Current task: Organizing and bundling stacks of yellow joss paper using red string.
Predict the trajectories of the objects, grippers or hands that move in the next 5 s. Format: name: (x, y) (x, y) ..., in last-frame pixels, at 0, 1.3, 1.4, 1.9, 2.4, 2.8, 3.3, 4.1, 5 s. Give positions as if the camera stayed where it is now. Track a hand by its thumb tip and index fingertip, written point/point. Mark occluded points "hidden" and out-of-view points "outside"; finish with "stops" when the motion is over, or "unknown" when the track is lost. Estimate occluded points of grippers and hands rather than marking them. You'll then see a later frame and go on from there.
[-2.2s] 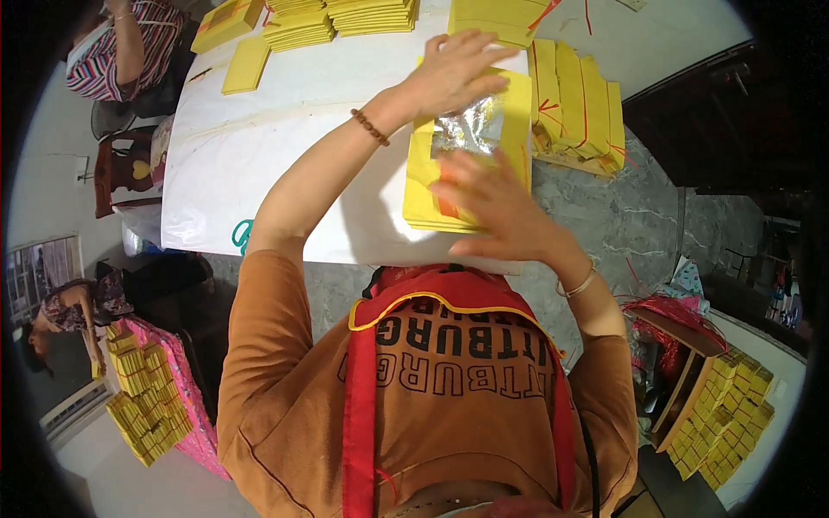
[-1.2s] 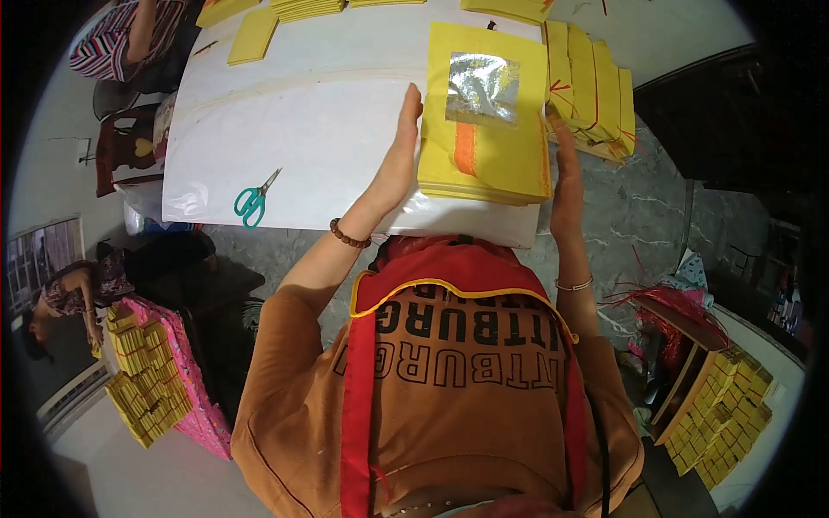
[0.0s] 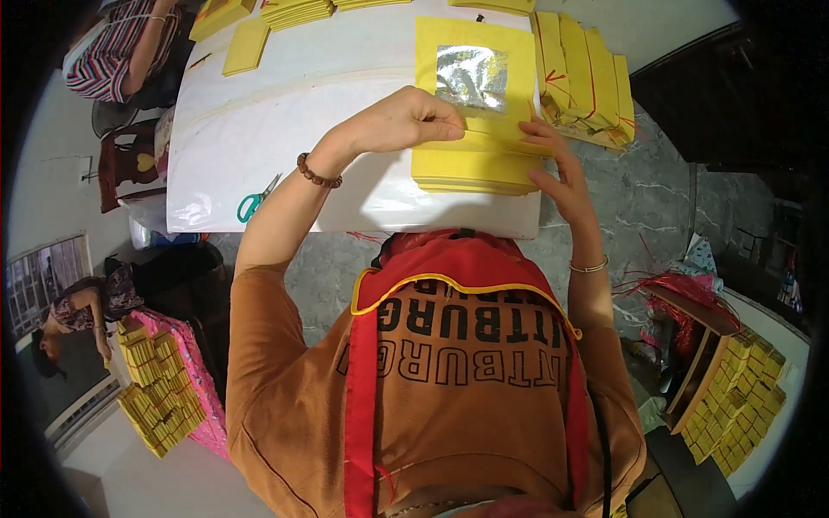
left hand: (459, 133)/(458, 134) (455, 144)/(458, 129) (454, 158)/(462, 143) (385, 67)/(389, 51) (509, 100)/(483, 67) (508, 102)/(485, 73) (498, 92)/(483, 68) (470, 77)/(467, 53) (352, 44)/outside
right hand: (529, 175)/(525, 143) (547, 80)/(515, 80) (535, 78)/(509, 78) (540, 78)/(515, 68) (465, 124)/(461, 82) (527, 79)/(496, 61) (520, 77)/(483, 62) (526, 80)/(501, 66) (507, 90)/(507, 65)

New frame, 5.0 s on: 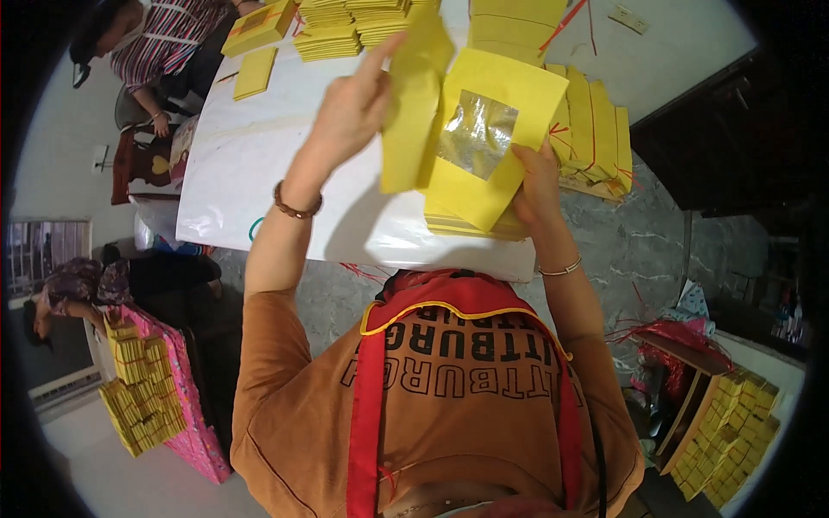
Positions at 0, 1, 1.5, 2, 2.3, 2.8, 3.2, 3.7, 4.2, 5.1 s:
yellow joss paper sheaf with silver foil: (473, 132) (400, 155) (365, 197) (371, 205) (370, 207) (371, 204) (368, 206) (360, 203) (362, 193) (359, 192)
teal-handled scissors: (255, 229) (255, 229) (255, 229) (255, 229) (255, 229) (255, 229) (255, 229) (255, 229) (255, 229) (275, 200)
left hand: (386, 90)/(400, 36) (344, 183)/(351, 170) (334, 200)/(329, 177) (342, 209)/(333, 185) (343, 210)/(333, 184) (347, 200)/(333, 192) (348, 182)/(338, 185) (345, 182)/(341, 181) (314, 190)/(311, 167) (282, 218)/(277, 195)
right hand: (514, 144)/(516, 120) (420, 181)/(423, 153) (390, 204)/(416, 174) (393, 214)/(405, 192) (397, 215)/(405, 193) (394, 215)/(401, 193) (392, 218)/(401, 194) (382, 216)/(391, 190) (351, 216)/(353, 186) (350, 217)/(347, 190)

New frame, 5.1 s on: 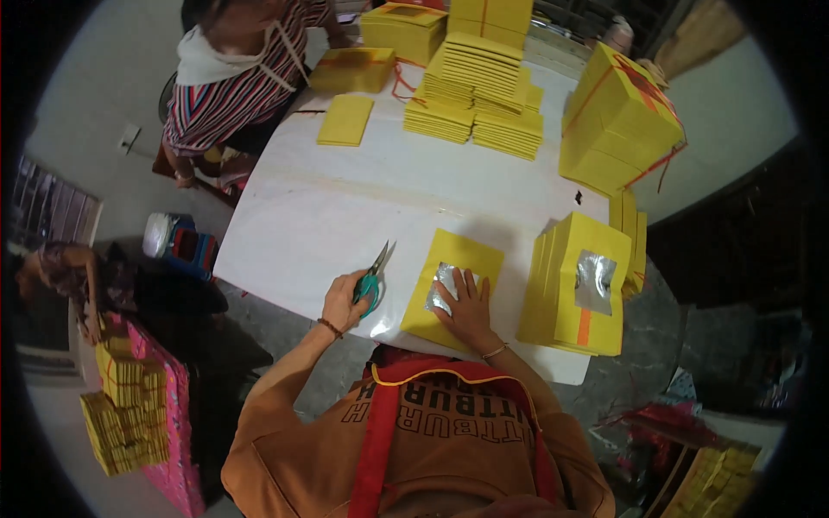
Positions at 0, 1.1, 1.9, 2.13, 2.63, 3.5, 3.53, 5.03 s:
teal-handled scissors: (372, 280) (551, 141) (548, 154) (548, 154) hidden hidden hidden hidden
left hand: (367, 297)/(365, 271) (554, 154)/(551, 149) (462, 265)/(478, 253) (461, 265)/(476, 250) (464, 264)/(480, 249) (479, 299)/(499, 283) (479, 299)/(500, 282) (418, 279)/(407, 248)
right hand: (437, 309)/(440, 283) (429, 315)/(435, 289) (428, 316)/(432, 289) (427, 318)/(431, 291) (416, 346)/(412, 321) (440, 333)/(440, 320) (441, 331)/(441, 316) (467, 312)/(463, 297)

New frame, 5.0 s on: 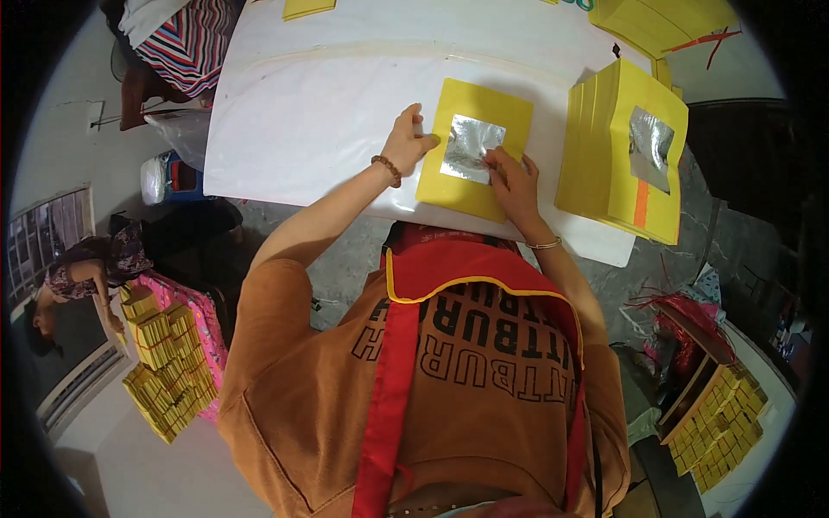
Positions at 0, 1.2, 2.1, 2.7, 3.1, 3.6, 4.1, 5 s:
left hand: (432, 137)/(414, 104) (439, 165)/(454, 157) (433, 172)/(440, 164) (441, 136)/(431, 137) (441, 132)/(426, 135) (442, 134)/(424, 110) (486, 172)/(501, 141) (473, 157)/(487, 132)
right hand: (495, 171)/(489, 155) (492, 172)/(489, 153) (500, 199)/(491, 180) (506, 159)/(513, 149) (502, 163)/(507, 145) stops

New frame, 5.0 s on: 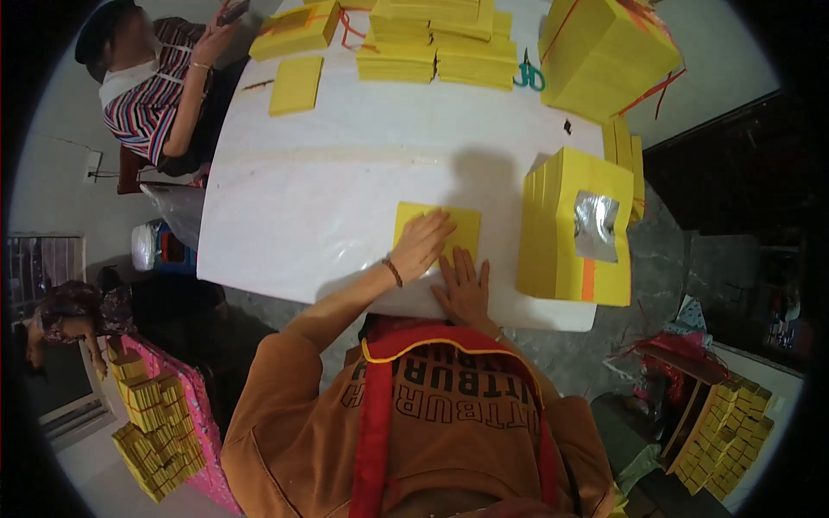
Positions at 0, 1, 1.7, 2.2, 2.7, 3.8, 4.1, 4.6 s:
yellow joss paper sheaf with silver foil: (437, 233) (438, 231) (438, 227) (474, 100) (471, 106) (488, 100) (485, 109) (485, 109)
left hand: (440, 248)/(452, 224) (434, 253)/(440, 222) (424, 249)/(439, 228) (464, 115)/(478, 98) (469, 129)/(475, 110) (506, 117)/(508, 108) (569, 283)/(589, 259) (571, 272)/(575, 265)

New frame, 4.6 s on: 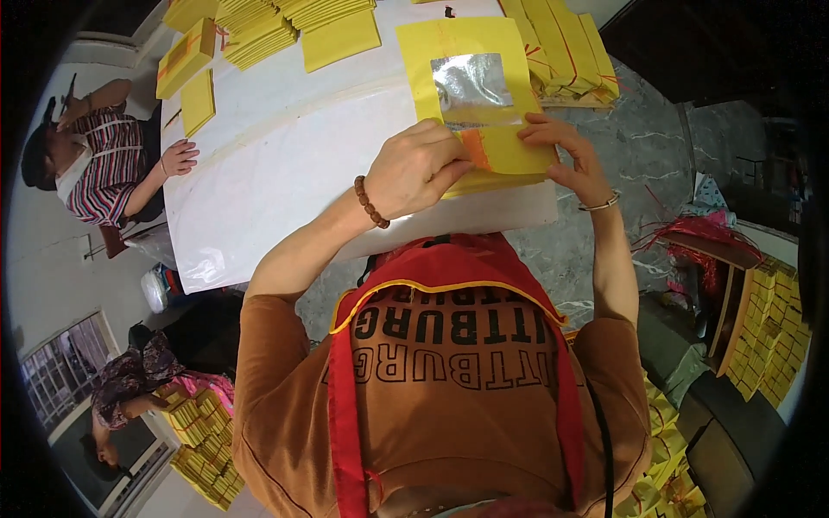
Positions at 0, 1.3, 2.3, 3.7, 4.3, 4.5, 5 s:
yellow joss paper sheaf with silver foil: (473, 96) (474, 85) (312, 196) (353, 187) stops
left hand: (461, 167)/(463, 157) (454, 146)/(451, 147) (285, 231)/(281, 210) (318, 212)/(320, 211) (317, 196)/(313, 196) (318, 193)/(313, 198) (319, 192)/(311, 191)
right hand: (544, 170)/(530, 142) (539, 157)/(528, 131) (359, 208)/(345, 200) (383, 213)/(380, 197) (380, 200)/(380, 168) stops

